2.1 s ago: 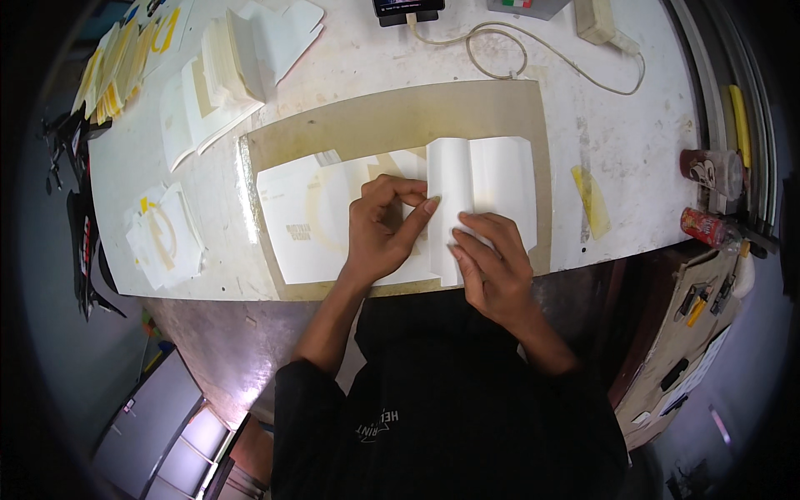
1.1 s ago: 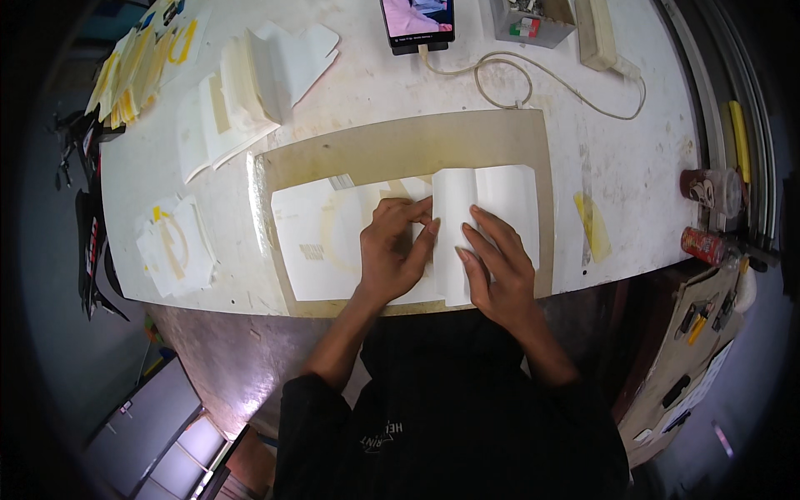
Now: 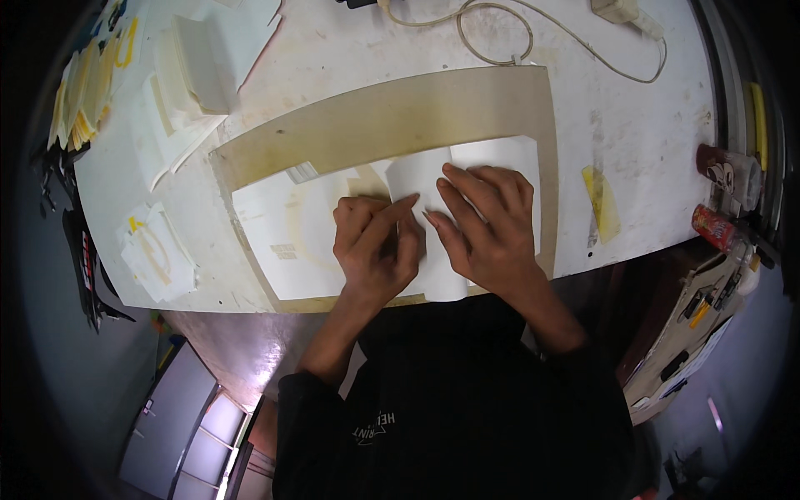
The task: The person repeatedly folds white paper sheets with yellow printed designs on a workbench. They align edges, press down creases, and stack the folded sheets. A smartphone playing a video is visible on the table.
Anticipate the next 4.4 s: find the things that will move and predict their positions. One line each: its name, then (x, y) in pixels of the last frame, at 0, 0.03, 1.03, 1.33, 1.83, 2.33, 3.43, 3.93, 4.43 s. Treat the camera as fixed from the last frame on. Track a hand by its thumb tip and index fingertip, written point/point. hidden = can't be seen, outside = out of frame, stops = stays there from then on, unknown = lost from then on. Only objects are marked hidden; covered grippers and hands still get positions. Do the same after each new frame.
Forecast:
yellow plastic creasing tool: (601, 204) (601, 204) (601, 204) (601, 204) (601, 204) (601, 204) (601, 204) (604, 183) (481, 268)
left hand: (404, 216)/(413, 197) (403, 216)/(412, 198) (393, 209)/(405, 189) (394, 208)/(405, 189) (398, 206)/(407, 181) (404, 207)/(407, 170) (417, 212)/(407, 166) (427, 238)/(402, 165) (441, 276)/(405, 162)
right hand: (439, 216)/(446, 186) (437, 216)/(444, 186) (430, 212)/(439, 180) (431, 209)/(440, 178) (437, 210)/(446, 178) (442, 208)/(449, 175) (460, 201)/(451, 175) (596, 195)/(625, 179) (493, 262)/(487, 253)

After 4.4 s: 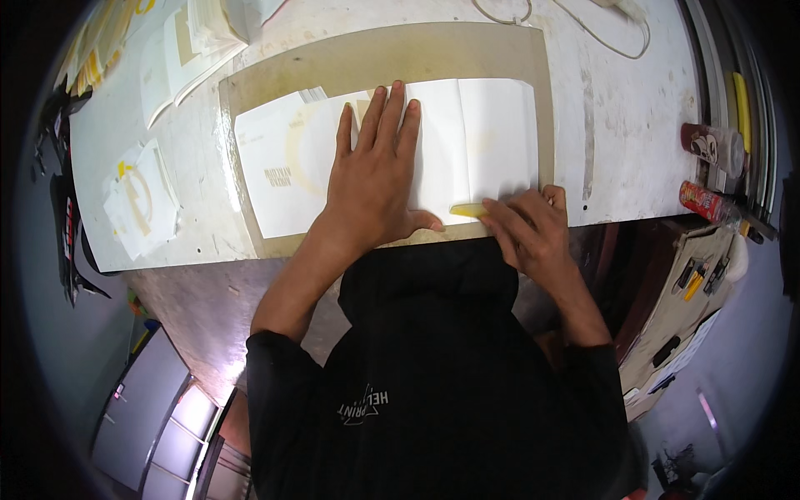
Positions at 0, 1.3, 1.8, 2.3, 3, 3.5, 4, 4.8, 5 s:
white paper sheet with yellow logo: (352, 160) (352, 155) (351, 159) (350, 161) (367, 157) (365, 160) (361, 164) (314, 202) (329, 188)
yellow plastic creasing tool: (481, 210) (476, 53) (583, 146) stops
left hand: (437, 228)/(411, 103) (433, 223)/(406, 104) (439, 226)/(408, 104) (424, 197)/(408, 101) (371, 179)/(340, 102) (295, 178)/(269, 146) (318, 175)/(299, 152) (299, 178)/(293, 159) (297, 179)/(291, 162)
right hand: (491, 213)/(487, 198) (489, 65)/(493, 43) (504, 181)/(519, 159) (450, 170)/(468, 168) (456, 161)/(474, 183) (449, 170)/(464, 187) (441, 175)/(460, 193) (385, 274)/(392, 274) (411, 257)/(422, 257)

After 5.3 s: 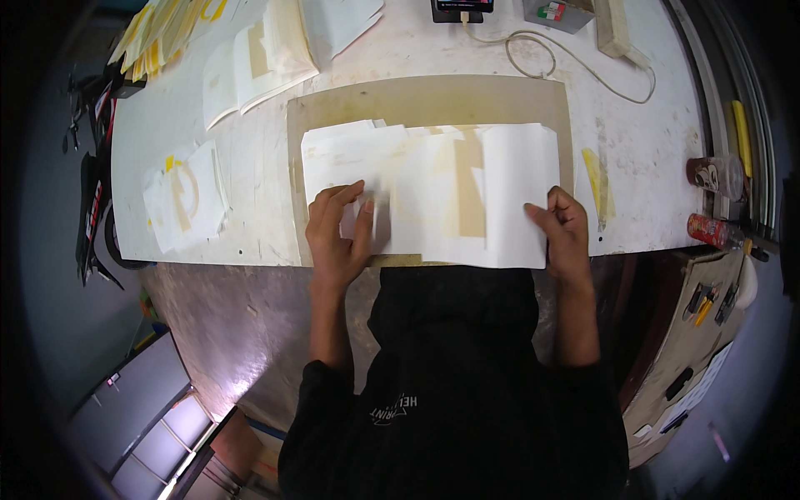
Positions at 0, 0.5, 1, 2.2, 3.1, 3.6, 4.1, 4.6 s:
white paper sheet with yellow logo: (445, 194) (463, 191) (464, 190) (441, 210) (378, 206) (372, 210) stops
left hand: (365, 206)/(361, 185) (420, 200)/(420, 178) (419, 200)/(419, 180) (428, 209)/(413, 162) (423, 216)/(407, 172) (425, 213)/(410, 171) unknown
right hand: (524, 208)/(546, 224) (550, 205)/(567, 218) (524, 262)/(547, 209) (477, 275)/(487, 236) (436, 198)/(441, 170) (427, 206)/(435, 172) (425, 210)/(435, 173) (426, 211)/(428, 171)

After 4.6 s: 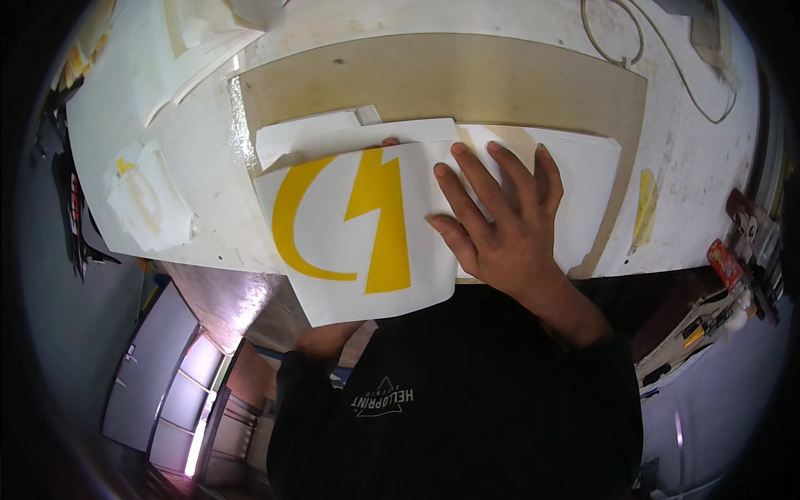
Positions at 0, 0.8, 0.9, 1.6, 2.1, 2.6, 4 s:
white paper sheet with yellow logo: (362, 222) (369, 208) (371, 207) (366, 207) (359, 202) stops
yellow plastic creasing tool: (645, 209) (645, 209) (645, 209) (645, 209) (645, 209) (645, 209) (464, 181)
right hand: (436, 220)/(441, 170) (448, 210)/(434, 172) (448, 210)/(435, 173) (446, 206)/(435, 169) (459, 165)/(446, 143) (543, 254)/(582, 214) (478, 180)/(487, 157)

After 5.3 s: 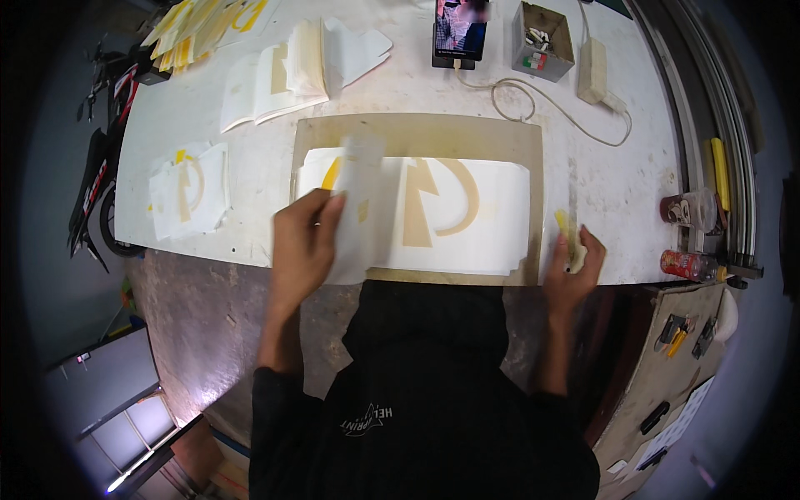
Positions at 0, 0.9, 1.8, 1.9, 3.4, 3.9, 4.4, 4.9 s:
white paper sheet with yellow logo: (352, 206) (265, 181) (279, 72) (287, 72) stops
left hand: (339, 201)/(341, 215) (197, 214)/(214, 188) (245, 136)/(244, 128) (247, 136)/(245, 128) (422, 195)/(420, 158) (414, 192)/(414, 157) (411, 189)/(416, 156) (439, 184)/(446, 153)
right hand: (557, 238)/(576, 226) (320, 154)/(324, 151) (344, 31)/(360, 28) (342, 35)/(359, 31) (479, 283)/(486, 253) (471, 281)/(478, 256) (473, 281)/(482, 258) (473, 281)/(481, 262)

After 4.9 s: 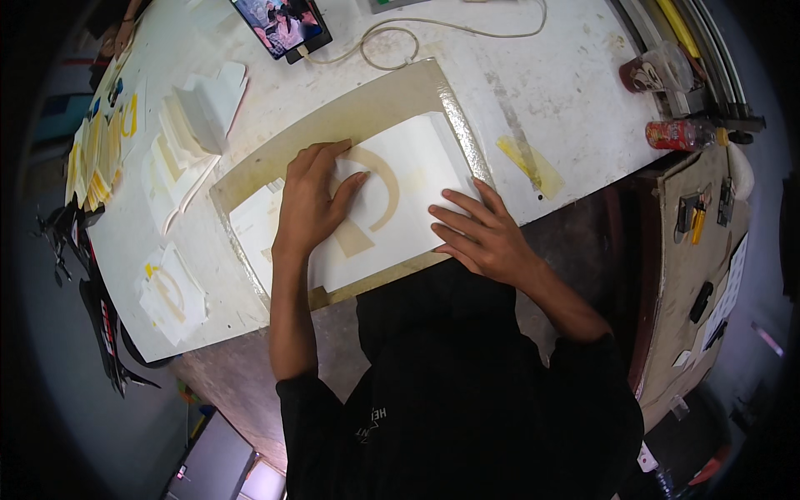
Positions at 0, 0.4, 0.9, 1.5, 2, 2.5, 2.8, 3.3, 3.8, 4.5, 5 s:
left hand: (356, 179)/(345, 146) (365, 173)/(352, 142) (379, 170)/(363, 136) (362, 169)/(334, 150) (361, 169)/(335, 149) (424, 163)/(431, 139) (434, 174)/(448, 153) (433, 180)/(447, 154) (408, 172)/(406, 120) (451, 242)/(464, 203) (450, 240)/(459, 206)
right hand: (442, 254)/(440, 232) (442, 251)/(440, 232) (441, 251)/(436, 232) (413, 261)/(411, 249) (411, 265)/(406, 249) (452, 223)/(470, 194) (444, 227)/(464, 197) (440, 236)/(462, 196) (456, 247)/(473, 209) (459, 254)/(471, 205) (458, 254)/(470, 206)

